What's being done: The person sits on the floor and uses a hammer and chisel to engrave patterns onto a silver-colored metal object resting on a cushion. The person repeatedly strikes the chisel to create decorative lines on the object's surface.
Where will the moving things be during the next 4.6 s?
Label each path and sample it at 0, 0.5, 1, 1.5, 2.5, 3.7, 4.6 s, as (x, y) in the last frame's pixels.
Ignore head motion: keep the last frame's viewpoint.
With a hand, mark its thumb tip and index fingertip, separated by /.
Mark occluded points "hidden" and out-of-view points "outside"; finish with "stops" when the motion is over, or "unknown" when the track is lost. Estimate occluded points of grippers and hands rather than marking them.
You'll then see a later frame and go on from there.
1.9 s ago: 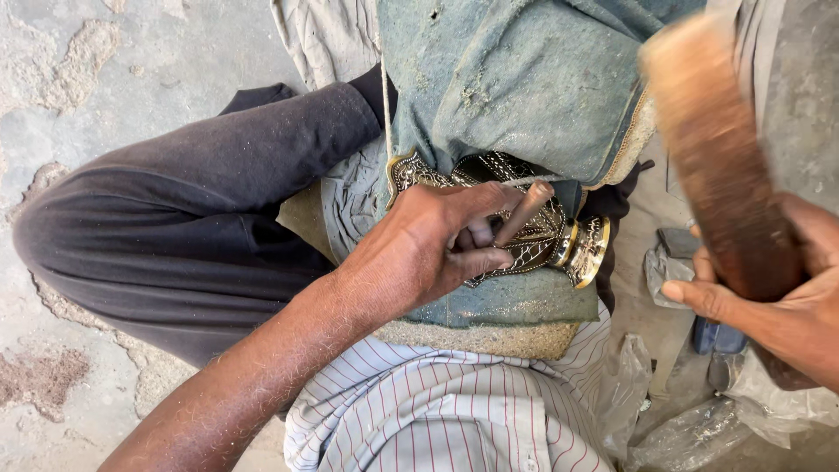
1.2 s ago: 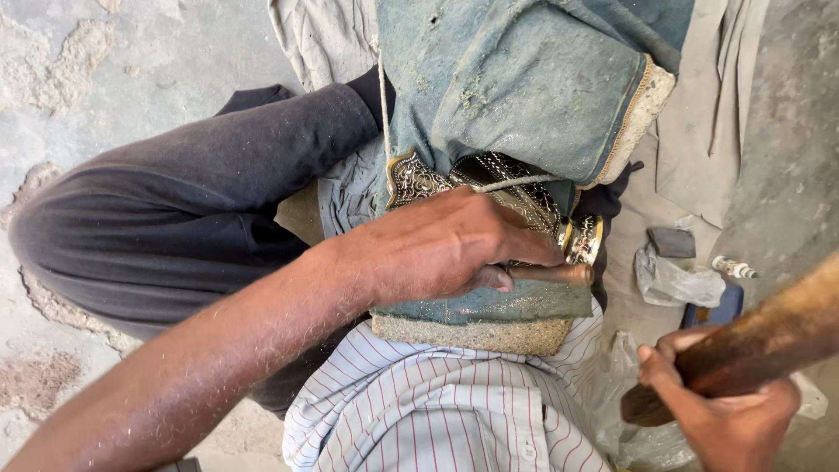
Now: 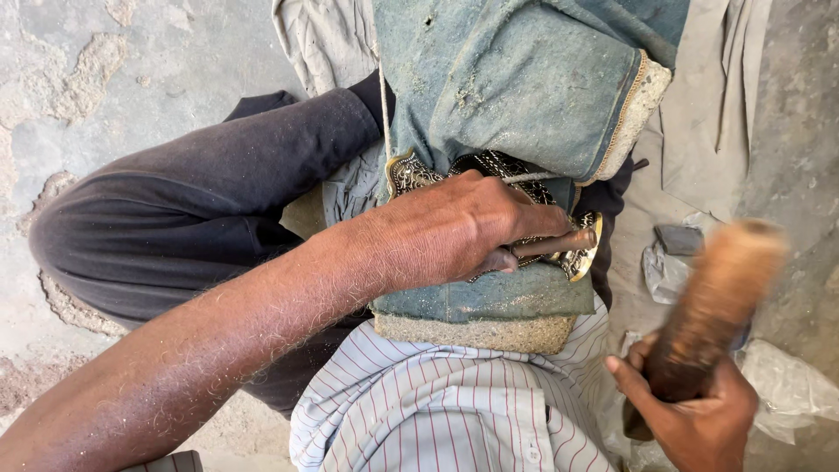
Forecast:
metal chisel: (544, 245) (538, 255) (523, 229) (480, 203) (537, 252) (501, 211) (512, 220)
wooden mallet stick: (701, 321) (750, 334) (683, 234) (629, 159) (668, 315) (658, 194) (802, 221)
left hand: (522, 269)/(582, 231) (512, 278)/(577, 242) (507, 267)/(538, 205) (483, 249)/(477, 201) (508, 278)/(574, 244) (494, 251)/(506, 195) (501, 254)/(523, 196)
right hand: (623, 363)/(649, 349) (644, 354)/(664, 356) (685, 298)/(714, 276) (698, 208)/(678, 166) (617, 359)/(640, 343) (690, 276)/(713, 262) (708, 265)/(732, 268)

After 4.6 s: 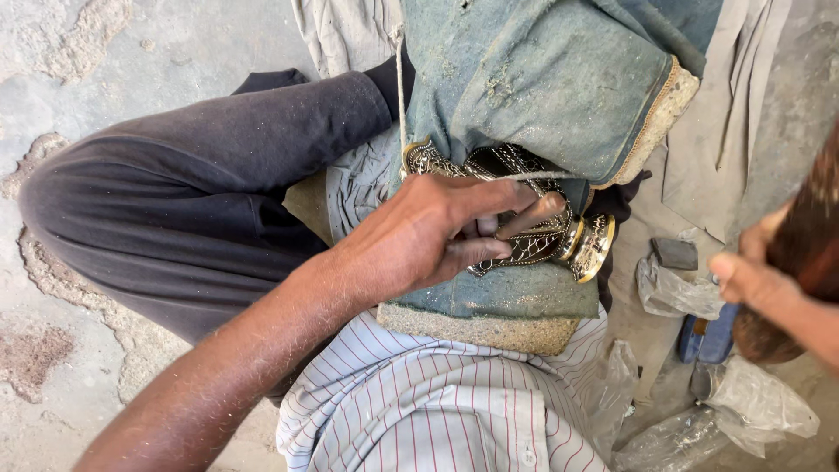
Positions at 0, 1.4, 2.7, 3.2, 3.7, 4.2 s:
metal chisel: (527, 219) (549, 252) (543, 260) (536, 255) (531, 225) (532, 221)
wooden mallet stick: (806, 243) (748, 389) (701, 365) (671, 314) (753, 355) (787, 241)
left hand: (513, 253)/(540, 196) (530, 271)/(583, 254) (527, 268)/(575, 252) (500, 279)/(553, 243) (519, 259)/(545, 208) (511, 264)/(540, 199)
right hand: (709, 280)/(733, 284) (626, 359)/(653, 359) (627, 360)/(659, 356) (650, 354)/(683, 345) (713, 353)/(762, 341) (702, 288)/(714, 295)

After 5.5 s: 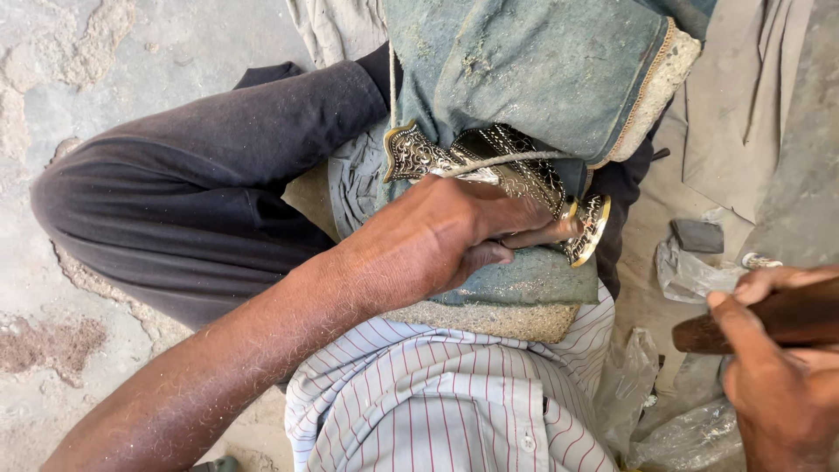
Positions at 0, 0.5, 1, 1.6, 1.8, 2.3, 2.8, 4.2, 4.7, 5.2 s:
metal chisel: (537, 236) (358, 169) (432, 185) (463, 203) (464, 200) (491, 195) (535, 184) (577, 270) (549, 186) (490, 194)
wooden mallet stick: (780, 319) (684, 273) (642, 267) (834, 194) (621, 102) (594, 57) (717, 114) (634, 300) (754, 303) (675, 150)
left hand: (510, 262)/(552, 215) (393, 200)/(374, 162) (460, 216)/(443, 201) (506, 220)/(475, 204) (505, 220)/(472, 204) (523, 224)/(489, 215) (540, 229)/(531, 181) (562, 262)/(576, 260) (553, 235)/(563, 181) (518, 222)/(494, 203)
right hand: (718, 306)/(726, 297) (614, 305)/(642, 278) (586, 305)/(607, 277) (724, 261)/(741, 261) (767, 189)/(766, 158) (752, 175)/(725, 99) (769, 218)/(752, 167) (618, 325)/(638, 314) (647, 307)/(676, 307) (797, 229)/(801, 168)

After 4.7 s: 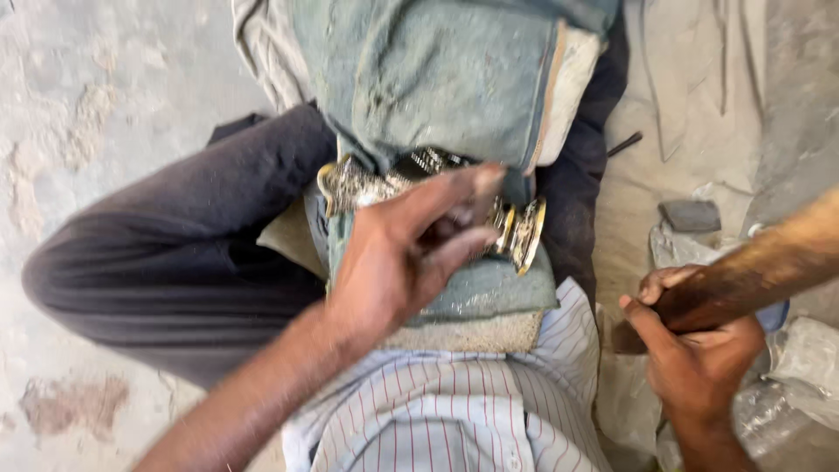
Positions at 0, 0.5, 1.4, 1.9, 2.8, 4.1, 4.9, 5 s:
metal chisel: (484, 197) (438, 209) (427, 225) (430, 217) (484, 194) (554, 255) (571, 242) (566, 249)
wooden mallet stick: (741, 282) (619, 137) (483, 150) (370, 117) (646, 66) (706, 288) (734, 316) (724, 343)
left hand: (497, 244)/(496, 190) (472, 233)/(444, 218) (468, 225)/(428, 232) (475, 226)/(437, 223) (497, 235)/(483, 192) (526, 237)/(564, 236) (531, 263)/(601, 231) (525, 271)/(586, 238)
right hand: (632, 299)/(661, 295) (756, 202)/(747, 137) (683, 161)/(617, 50) (613, 167)/(568, 85) (714, 151)/(727, 79) (629, 333)/(648, 321) (656, 344)/(696, 323) (629, 356)/(648, 343)

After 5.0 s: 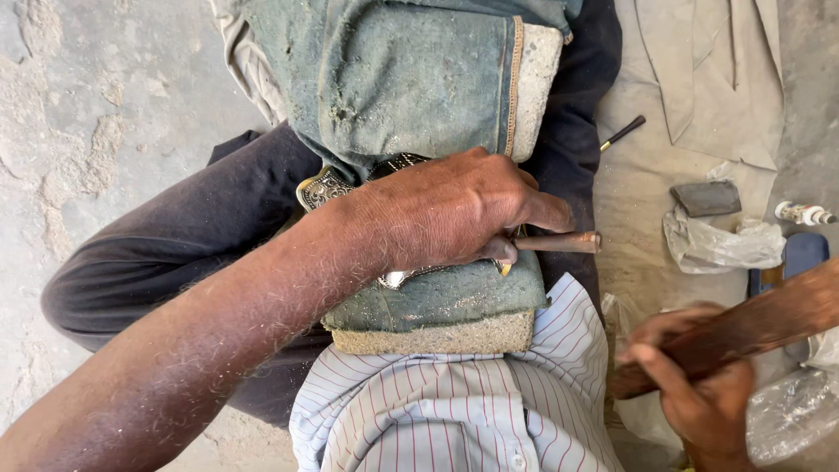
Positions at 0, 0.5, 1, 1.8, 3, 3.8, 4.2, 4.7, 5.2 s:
metal chisel: (553, 243) (551, 264) (552, 263) (539, 216) (453, 198) (526, 201) (542, 218) (545, 234) (549, 252)
wooden mallet stick: (741, 330) (652, 345) (698, 364) (752, 254) (762, 87) (666, 196) (671, 236) (661, 272) (723, 306)
left hand: (512, 268)/(574, 230) (518, 274)/(562, 253) (515, 272)/(561, 254) (513, 242)/(533, 206) (480, 228)/(445, 214) (511, 236)/(520, 194) (520, 244)/(540, 215) (514, 266)/(546, 233) (510, 272)/(555, 246)
right hand: (639, 349)/(660, 334) (590, 372)/(624, 358) (600, 372)/(630, 370) (638, 331)/(661, 314) (726, 204)/(726, 172) (705, 260)/(700, 214) (669, 313)/(671, 277) (629, 335)/(644, 313) (627, 342)/(661, 321)

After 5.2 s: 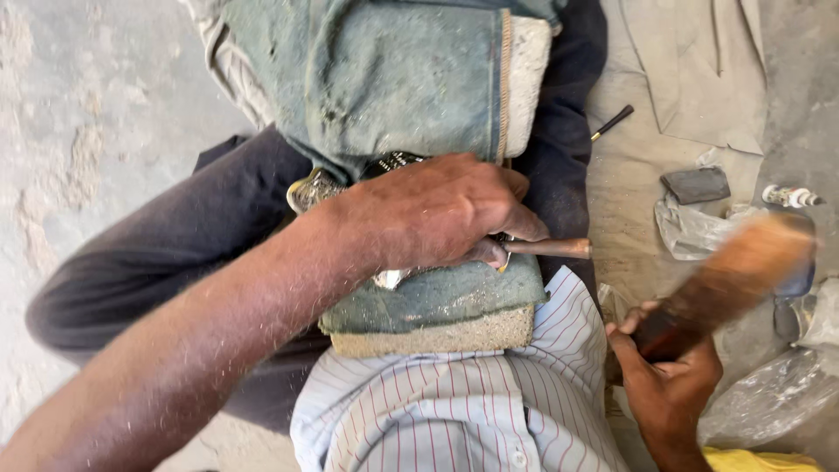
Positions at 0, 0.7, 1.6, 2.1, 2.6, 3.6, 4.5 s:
metal chisel: (543, 246) (518, 178) (409, 192) (456, 169) (524, 185) (472, 157) (440, 202)
wooden mallet stick: (714, 291) (731, 252) (573, 23) (607, 44) (749, 118) (714, 136) (786, 178)
left hand: (505, 268)/(549, 240) (500, 225)/(523, 164) (454, 210)/(408, 212) (481, 213)/(446, 192) (510, 227)/(521, 177) (479, 209)/(461, 164) (464, 237)/(440, 209)
right hand: (623, 330)/(655, 309) (628, 310)/(658, 287) (737, 133)/(724, 90) (728, 103)/(699, 51) (709, 230)/(722, 188) (708, 230)/(725, 202) (715, 218)/(730, 191)

